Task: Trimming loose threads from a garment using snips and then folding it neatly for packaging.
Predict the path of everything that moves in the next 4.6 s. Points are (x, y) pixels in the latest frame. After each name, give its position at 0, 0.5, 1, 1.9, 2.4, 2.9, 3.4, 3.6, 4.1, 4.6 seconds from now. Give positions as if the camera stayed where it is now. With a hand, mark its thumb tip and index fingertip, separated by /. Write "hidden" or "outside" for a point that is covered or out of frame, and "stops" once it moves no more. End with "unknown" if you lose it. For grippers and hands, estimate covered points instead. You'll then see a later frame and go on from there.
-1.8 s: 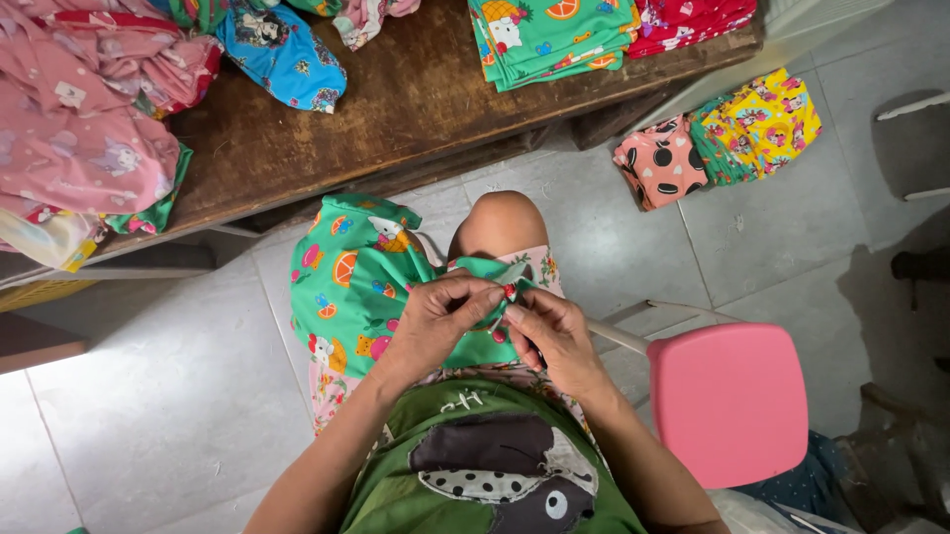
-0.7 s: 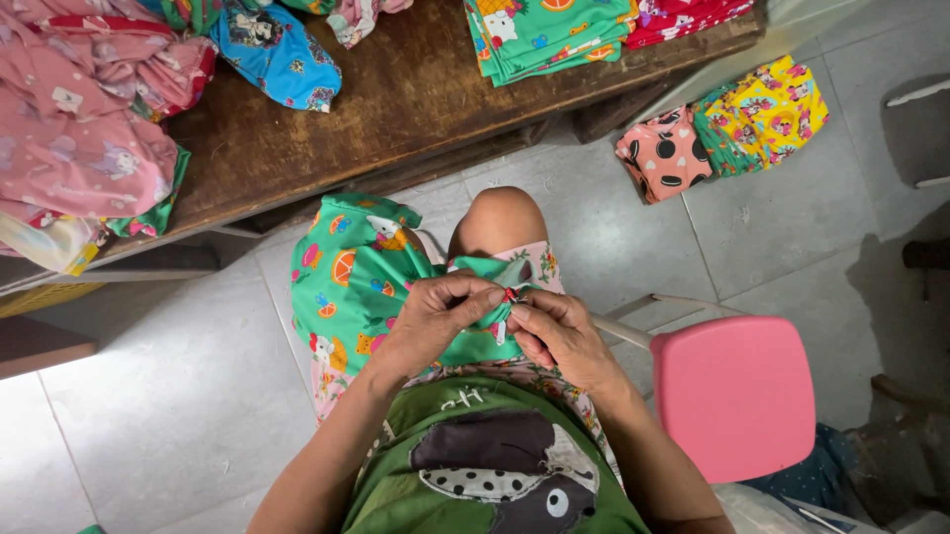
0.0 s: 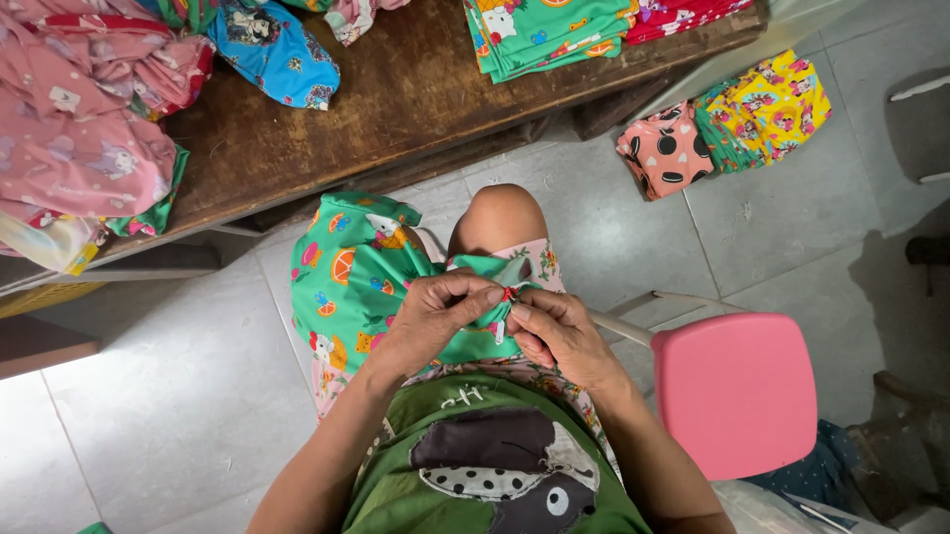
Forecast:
green fruit-print shirt: (378, 279) (379, 279) (377, 280) (381, 280) (380, 280) (373, 281) (369, 282) (370, 283) (371, 282) (395, 306)
blue-handled thread snips: (520, 301) (549, 312) (562, 293) (549, 314) (557, 302) (519, 348) (533, 317) (525, 317) (550, 294) (573, 273)
left hand: (501, 293)/(508, 302) (504, 292)/(511, 301) (500, 299)/(510, 300) (507, 309)/(515, 305) (508, 334)/(509, 314) (481, 292)/(479, 276) (496, 302)/(487, 278) (503, 312)/(491, 277) (504, 317)/(493, 279) outside
right hand: (519, 309)/(512, 332) (509, 312)/(524, 299) (527, 303)/(531, 295) (520, 302)/(517, 293) (520, 316)/(522, 303) (506, 318)/(500, 330) (518, 316)/(514, 313) (505, 323)/(509, 323) (527, 309)/(518, 324) (548, 260)/(562, 271)

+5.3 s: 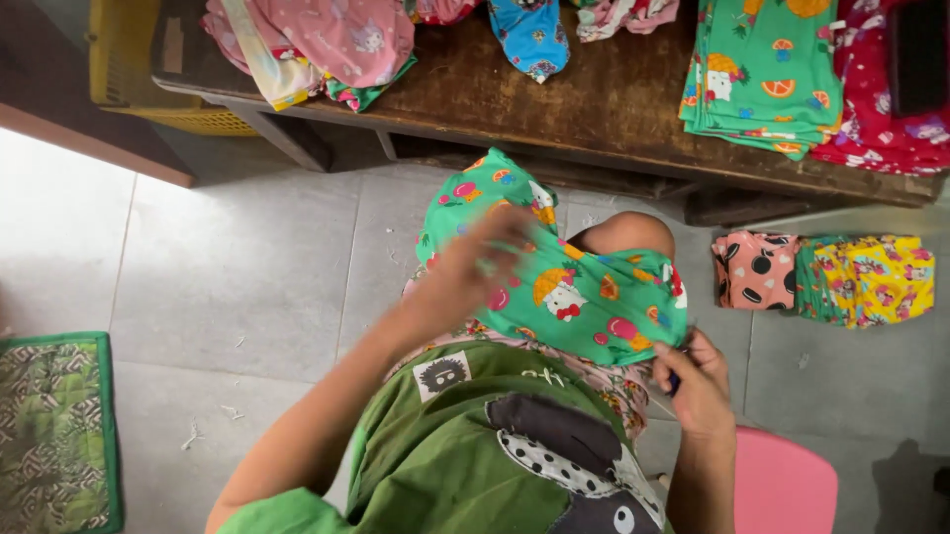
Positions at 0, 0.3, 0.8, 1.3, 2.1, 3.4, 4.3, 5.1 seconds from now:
green fruit-print shirt: (546, 282) (555, 273) (657, 223) (670, 281) (729, 284) (578, 259) (607, 268) (736, 271)
blue-handled thread snips: (675, 374) (731, 353) (946, 325) outside outside (648, 135) (648, 135) hidden
left hand: (512, 270)/(537, 222) (459, 221)/(450, 227) (517, 70)/(469, 96) (516, 234)/(496, 194) (604, 211)/(597, 183) (429, 216)/(428, 202) (492, 240)/(502, 213) (565, 142)/(626, 66)
right hand: (657, 346)/(669, 342) (722, 317)/(740, 318) (827, 269)/(877, 306) outside (905, 323)/(915, 315) (733, 310)/(721, 329) (762, 295)/(750, 300) outside

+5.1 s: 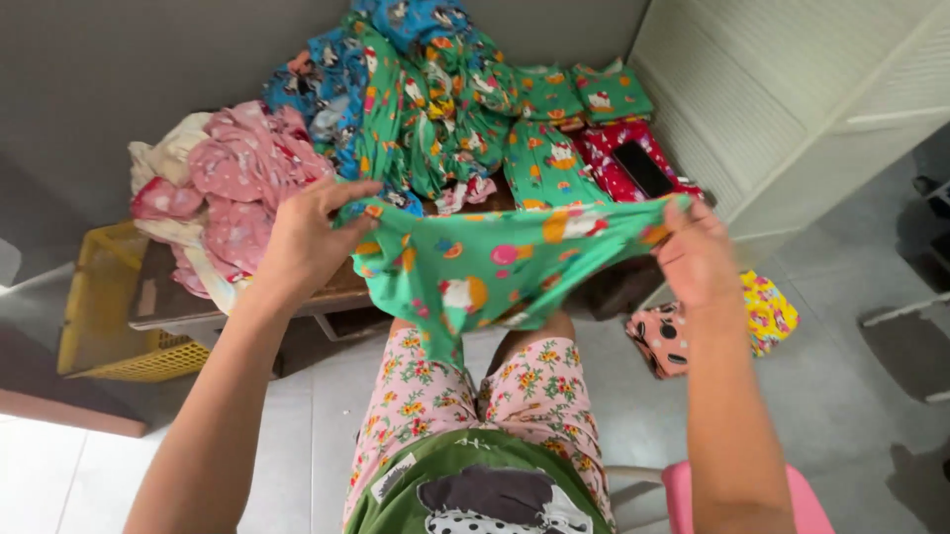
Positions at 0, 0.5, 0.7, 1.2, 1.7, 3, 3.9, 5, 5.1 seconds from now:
green fruit-print shirt: (497, 267) (535, 245) (489, 298) (492, 331) (537, 302) (527, 317) (505, 311) (452, 197) (455, 202)
left hand: (372, 226)/(379, 189) (437, 173)/(446, 166) (532, 241)/(554, 232) (507, 248)/(525, 241) (486, 259)/(468, 258) (527, 285)/(524, 230) (522, 209)/(523, 210) (325, 92)/(332, 93) (320, 126)/(331, 127)
right hand: (670, 205)/(664, 203) (744, 124)/(778, 88) (517, 283)/(530, 259) (509, 306)/(509, 233) (554, 215)/(572, 237) (591, 233)/(590, 239) (543, 275)/(550, 287) (656, 183)/(655, 165) (644, 217)/(659, 183)

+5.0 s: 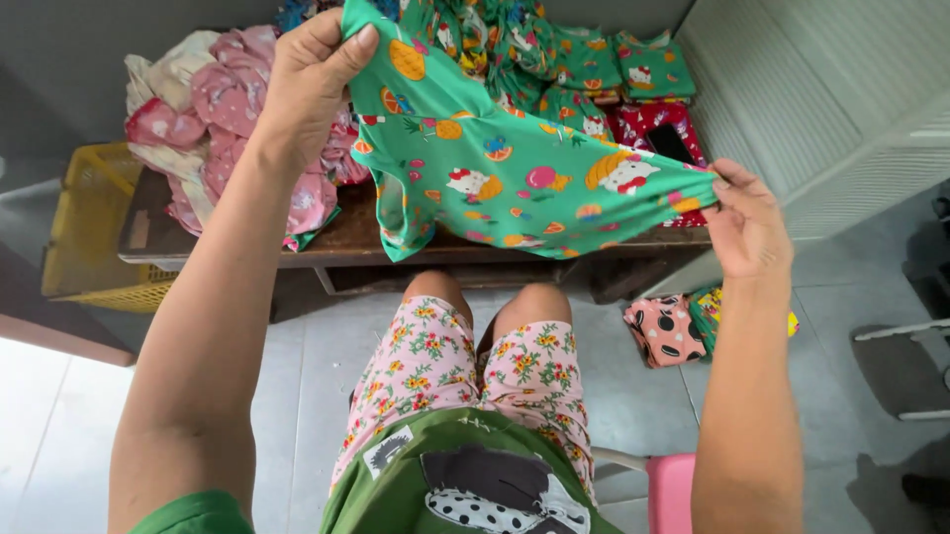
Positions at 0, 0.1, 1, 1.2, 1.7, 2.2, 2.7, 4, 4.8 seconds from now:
green fruit-print shirt: (497, 175) (501, 179) (293, 255) (317, 356) (437, 165) (489, 348) (473, 344) (509, 313) (475, 377)
green fruit-print shorts: (572, 114) (572, 114) (572, 114) (572, 114) (572, 114) (572, 114) (572, 114) (599, 96) (585, 76)
left hand: (377, 37)/(383, 38) (366, 76)/(376, 79) (184, 421)/(210, 397) (146, 382)/(135, 413) (222, 152)/(230, 147) (369, 421)/(385, 425) (410, 297)/(405, 299) (478, 288)/(473, 263) (567, 171)/(559, 174)
right hand: (717, 186)/(720, 166) (696, 221)/(721, 187) (479, 365)/(464, 370) (467, 279)/(449, 273) (646, 153)/(656, 147) (636, 429)/(626, 427) (495, 311)/(508, 285) (608, 196)/(603, 179) (617, 125)/(610, 125)

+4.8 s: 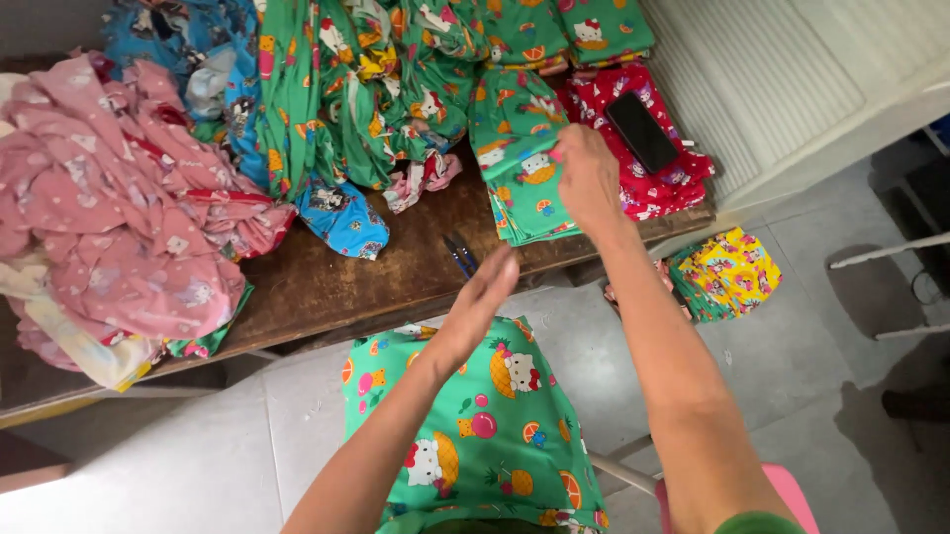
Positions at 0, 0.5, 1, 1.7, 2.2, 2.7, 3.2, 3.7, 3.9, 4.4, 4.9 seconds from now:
green fruit-print shirt: (475, 430) (475, 430) (475, 430) (475, 430) (475, 430) outside (453, 460) (450, 447) (455, 461) (446, 445) (424, 452)
green fruit-print shorts: (520, 141) (467, 368) (464, 444) (431, 454) (445, 452) (453, 408) (453, 408) (453, 408) (453, 408) (453, 408) hidden
left hand: (517, 264)/(507, 240) (467, 300)/(464, 287) (433, 393)/(447, 380) (372, 438)/(363, 411) (380, 465)/(356, 412) outside (333, 414)/(338, 403) (327, 446)/(335, 445) (319, 462)/(327, 461) (364, 324)/(372, 351) (328, 462)/(341, 472)
right hand: (571, 151)/(562, 153) (573, 320)/(538, 327) (558, 395)/(556, 379) (522, 416)/(534, 396) (549, 414)/(561, 393) outside/(574, 529) (597, 386)/(591, 377) (597, 400)/(597, 408) (610, 421)/(609, 431) (514, 325)/(507, 343) (585, 420)/(587, 425)

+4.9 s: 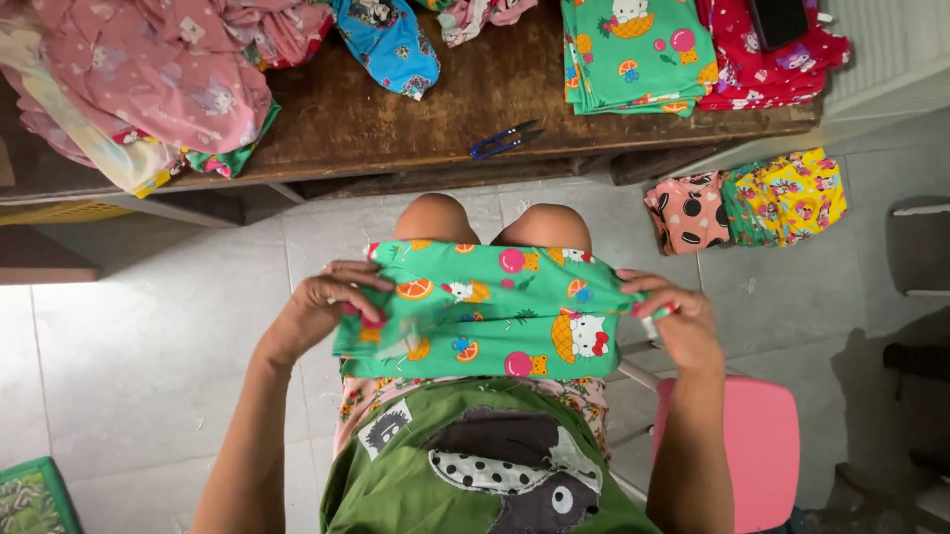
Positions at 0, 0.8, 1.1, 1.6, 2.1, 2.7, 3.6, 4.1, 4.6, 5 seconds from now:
green fruit-print shirt: (482, 311) (461, 336) (418, 345) (408, 318) (526, 223) (576, 274) (643, 295) (673, 311) (826, 303) (745, 287)
left hand: (366, 307)/(380, 318) (544, 337)/(519, 279) (313, 268)/(403, 250) (373, 309)/(370, 267) (438, 265)/(504, 251) (554, 281)/(554, 262) (618, 300)/(613, 274) (683, 294)/(695, 255) (726, 191)/(774, 167) (739, 140)/(805, 89)
right hand: (642, 313)/(639, 319) (604, 313)/(619, 279) (462, 333)/(449, 282) (479, 284)/(506, 279) (537, 284)/(544, 278) (545, 311)/(566, 261) (656, 315)/(632, 303) (661, 331)/(649, 306) (802, 308)/(804, 303) (742, 297)/(744, 295)

